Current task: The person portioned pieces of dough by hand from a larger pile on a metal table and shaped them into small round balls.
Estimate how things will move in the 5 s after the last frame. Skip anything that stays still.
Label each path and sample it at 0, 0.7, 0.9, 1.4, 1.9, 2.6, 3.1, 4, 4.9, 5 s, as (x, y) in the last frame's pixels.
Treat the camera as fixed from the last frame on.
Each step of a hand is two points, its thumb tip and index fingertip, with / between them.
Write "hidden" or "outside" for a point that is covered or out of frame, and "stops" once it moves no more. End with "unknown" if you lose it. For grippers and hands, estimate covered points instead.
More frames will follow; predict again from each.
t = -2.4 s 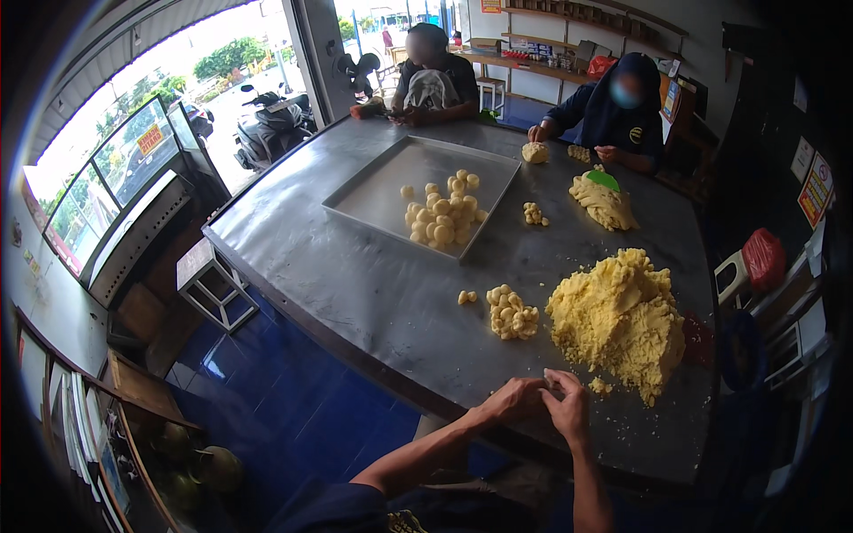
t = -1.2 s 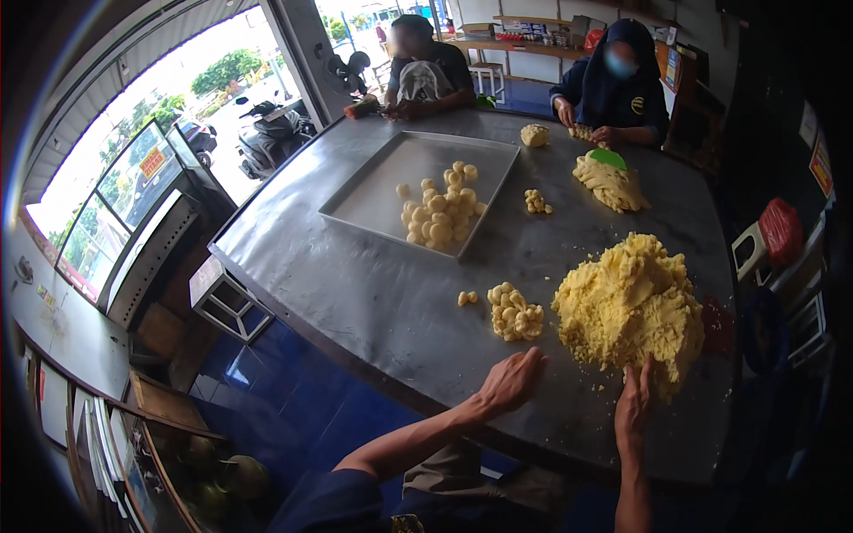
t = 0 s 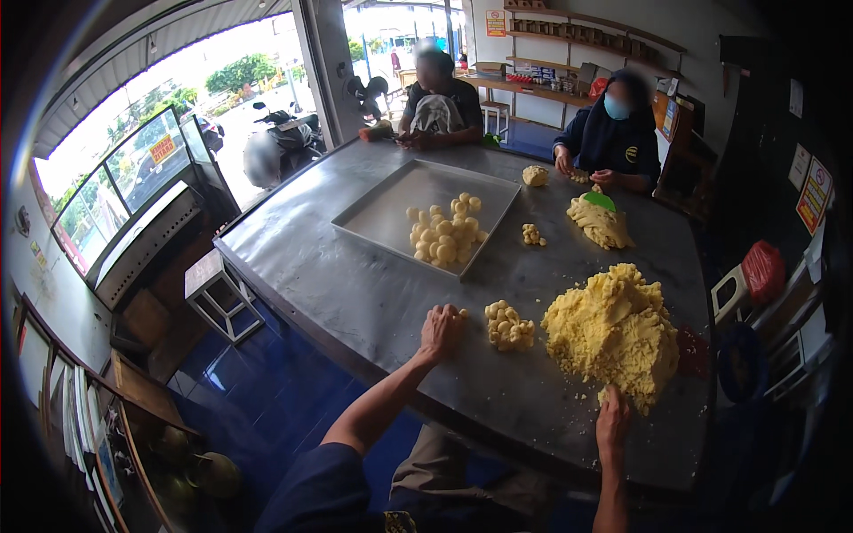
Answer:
small dough piece: (462, 314) (497, 338) (508, 345) (534, 362) (521, 372) (501, 387) (499, 385) (535, 395) (546, 393) (544, 393)
left hand: (456, 321)/(455, 312) (531, 389)/(530, 377) (538, 375)/(536, 354) (539, 383)/(541, 362) (514, 399)/(518, 384) (499, 385)/(498, 375) (500, 381)/(501, 378) (536, 401)/(531, 392) (538, 410)/(541, 398) (538, 410)/(540, 397)
right hand: (603, 403)/(607, 385) (600, 404)/(611, 388) (592, 404)/(603, 385) (597, 405)/(603, 391) (603, 404)/(610, 386) (579, 419)/(576, 411) (565, 402)/(559, 385) (542, 397)/(540, 384) (536, 400)/(543, 376) (537, 400)/(543, 376)

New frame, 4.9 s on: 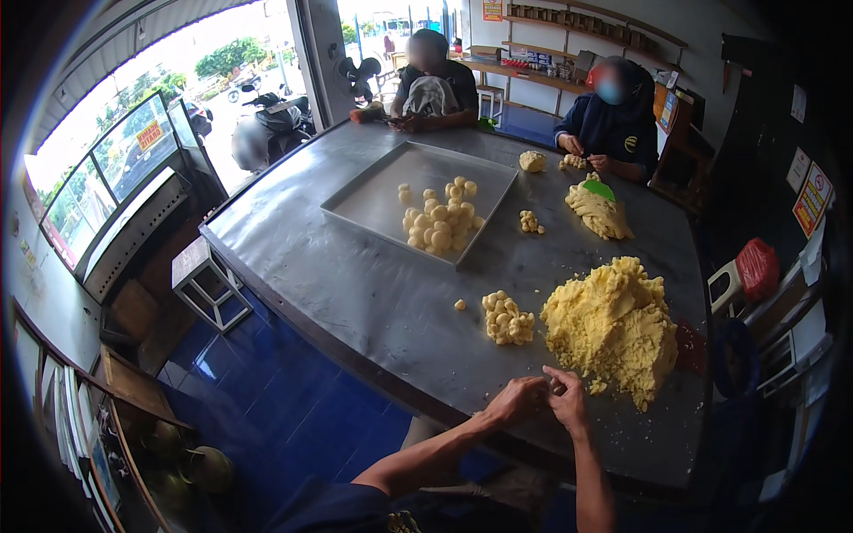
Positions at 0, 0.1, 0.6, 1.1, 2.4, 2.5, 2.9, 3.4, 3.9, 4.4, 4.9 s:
small dough piece: (548, 388) (546, 388) (537, 388) (537, 390) (515, 378) (518, 379) hidden hidden hidden hidden hidden
small dough piece: (460, 305) (460, 305) (460, 305) (460, 305) (460, 305) (460, 305) (460, 305) (460, 305) (491, 378) hidden hidden
left hand: (539, 405)/(543, 392) (539, 405)/(542, 391) (551, 394)/(542, 382) (552, 399)/(541, 388) (526, 385)/(525, 380) (526, 382)/(521, 380) (544, 357)/(536, 353) (460, 308)/(453, 281) (499, 377)/(499, 372) (538, 364)/(542, 340) (530, 362)/(536, 341)
right hand: (538, 395)/(545, 370) (539, 395)/(546, 370) (599, 395)/(603, 386) (583, 393)/(584, 379) (632, 374)/(634, 344) (634, 373)/(639, 341) (614, 380)/(621, 353) (603, 390)/(607, 375) (606, 393)/(615, 373) (598, 401)/(603, 379) (598, 406)/(602, 384)

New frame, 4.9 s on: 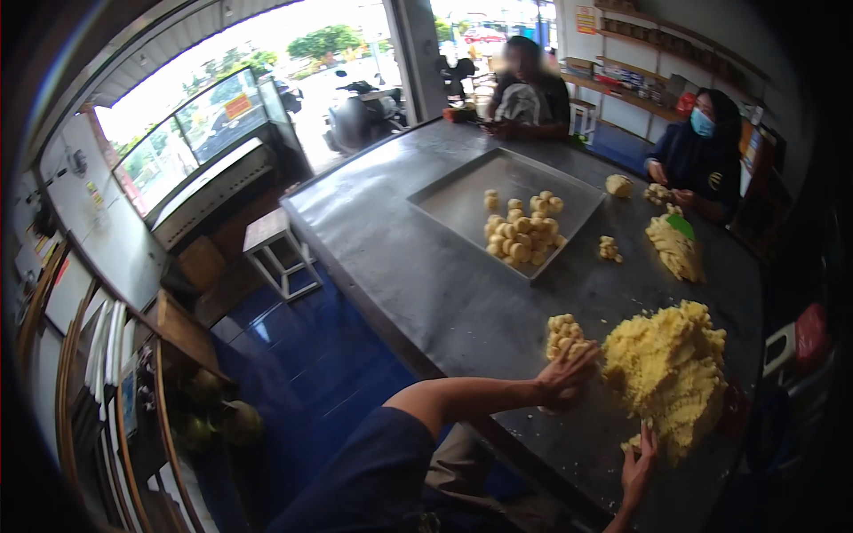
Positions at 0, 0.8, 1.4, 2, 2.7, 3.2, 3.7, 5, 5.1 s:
small dough piece: hidden (557, 399) (577, 413) (576, 418) (578, 426) (577, 431) (561, 411) hidden hidden
left hand: (580, 392)/(591, 372) (565, 406)/(566, 396) (577, 420)/(580, 410) (574, 430)/(577, 414) (574, 440)/(580, 428) (577, 436)/(576, 430) (567, 396)/(568, 413) (565, 403)/(565, 394) (544, 410)/(547, 397)
right hand: (632, 451)/(643, 429) (621, 464)/(630, 439) (582, 431)/(586, 411) (579, 429)/(582, 418) (578, 432)/(593, 409) (590, 433)/(606, 412) (620, 456)/(633, 440) (629, 457)/(641, 445) (651, 456)/(670, 447)

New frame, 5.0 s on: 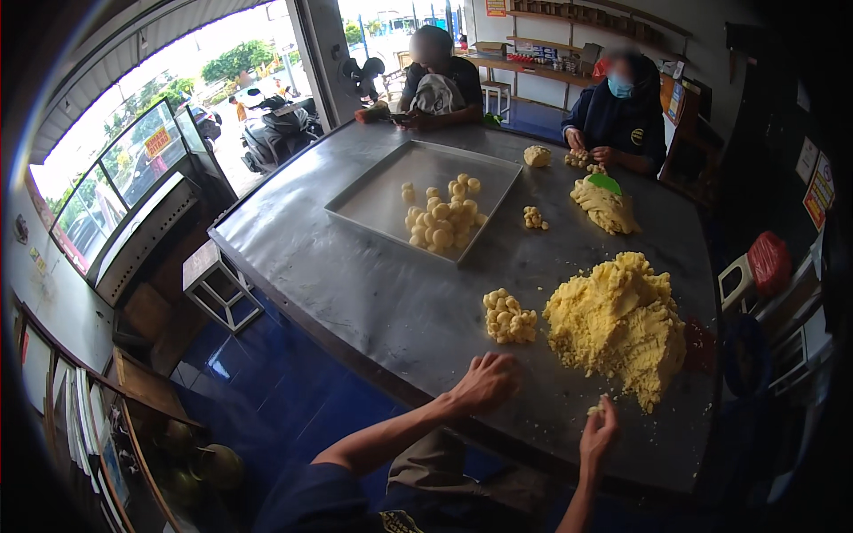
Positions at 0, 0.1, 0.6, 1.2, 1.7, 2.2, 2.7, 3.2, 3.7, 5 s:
handful of small dough balls: (500, 304) (500, 304) (503, 311) (462, 303) (438, 310) stops
handful of small dough balls: (513, 326) (513, 326) (513, 326) (513, 326) (504, 323) (471, 323) stops
left hand: (517, 375)/(514, 366) (497, 386)/(496, 373) (523, 323)/(513, 296) (471, 302)/(459, 297) (529, 333)/(527, 314) (491, 303)/(485, 296) (492, 317)/(496, 310) (512, 386)/(508, 371) (532, 366)/(531, 340) (510, 375)/(504, 367)
right hand: (599, 413)/(608, 398) (622, 406)/(639, 394) (645, 381)/(670, 376) (631, 388)/(650, 388) (642, 397)/(664, 386) (605, 389)/(621, 381) (598, 404)/(625, 381) (609, 401)/(624, 385) (601, 398)/(616, 384) (605, 402)/(623, 386)

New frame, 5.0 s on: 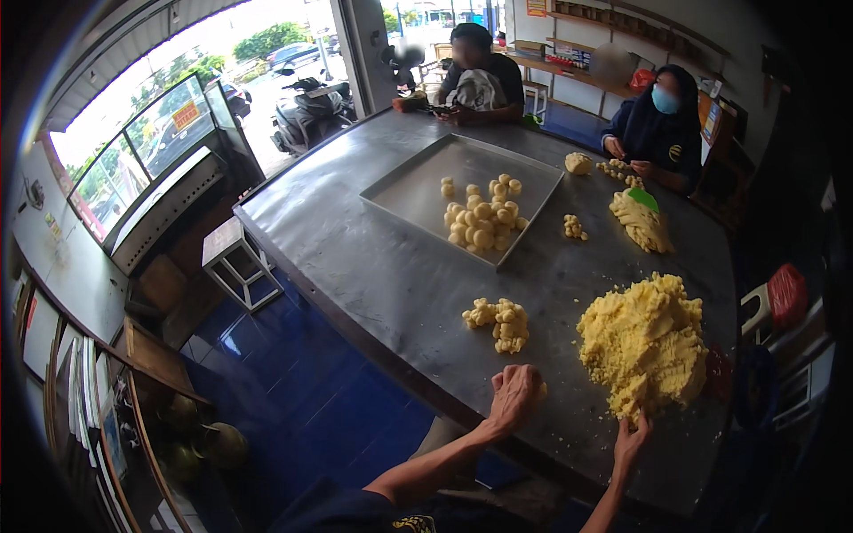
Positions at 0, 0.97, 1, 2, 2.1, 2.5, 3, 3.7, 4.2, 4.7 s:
small dough piece: (540, 388) (540, 384) (540, 385) (537, 384) (536, 383) (538, 384) (537, 386) (534, 382) (532, 382) (574, 399)
left hand: (540, 386)/(535, 377) (543, 385)/(542, 377) (543, 385)/(543, 378) (541, 384)/(541, 376) (541, 383)/(540, 376) (542, 383)/(542, 377) (540, 384)/(541, 376) (538, 381)/(538, 374) (538, 382)/(538, 375) (582, 391)/(581, 390)
right hand: (626, 420)/(644, 406) (639, 434)/(646, 416) (639, 434)/(648, 415) (629, 424)/(644, 413) (631, 424)/(641, 412) (643, 434)/(653, 414) (639, 427)/(645, 414) (629, 442)/(637, 425) (631, 442)/(639, 421) (615, 426)/(620, 409)

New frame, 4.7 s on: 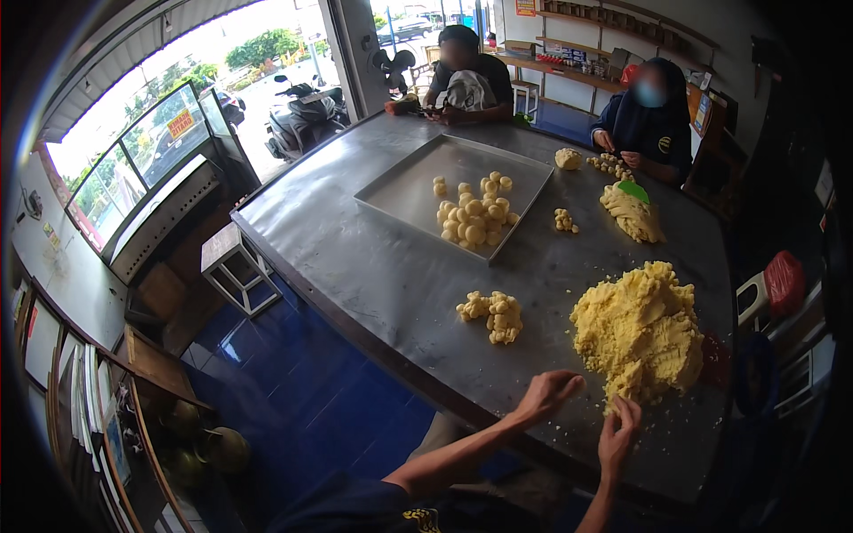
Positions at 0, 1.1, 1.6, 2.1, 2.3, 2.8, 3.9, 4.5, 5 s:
small dough piece: (570, 388) (558, 386) (557, 385) (552, 396) (554, 399) (551, 394) (551, 392) (543, 386) (530, 391)
left hand: (578, 380)/(577, 379) (558, 397)/(557, 384) (558, 401)/(559, 392) (557, 407)/(557, 398) (559, 403)/(555, 396) (566, 400)/(560, 390) (563, 381)/(556, 391) (550, 388)/(552, 381) (559, 354)/(549, 354)
right hand: (613, 415)/(617, 397) (564, 394)/(565, 382) (557, 396)/(563, 370) (557, 395)/(567, 365) (581, 404)/(590, 381) (596, 429)/(596, 419) (625, 395)/(635, 379) (619, 403)/(627, 390) (619, 400)/(631, 386)

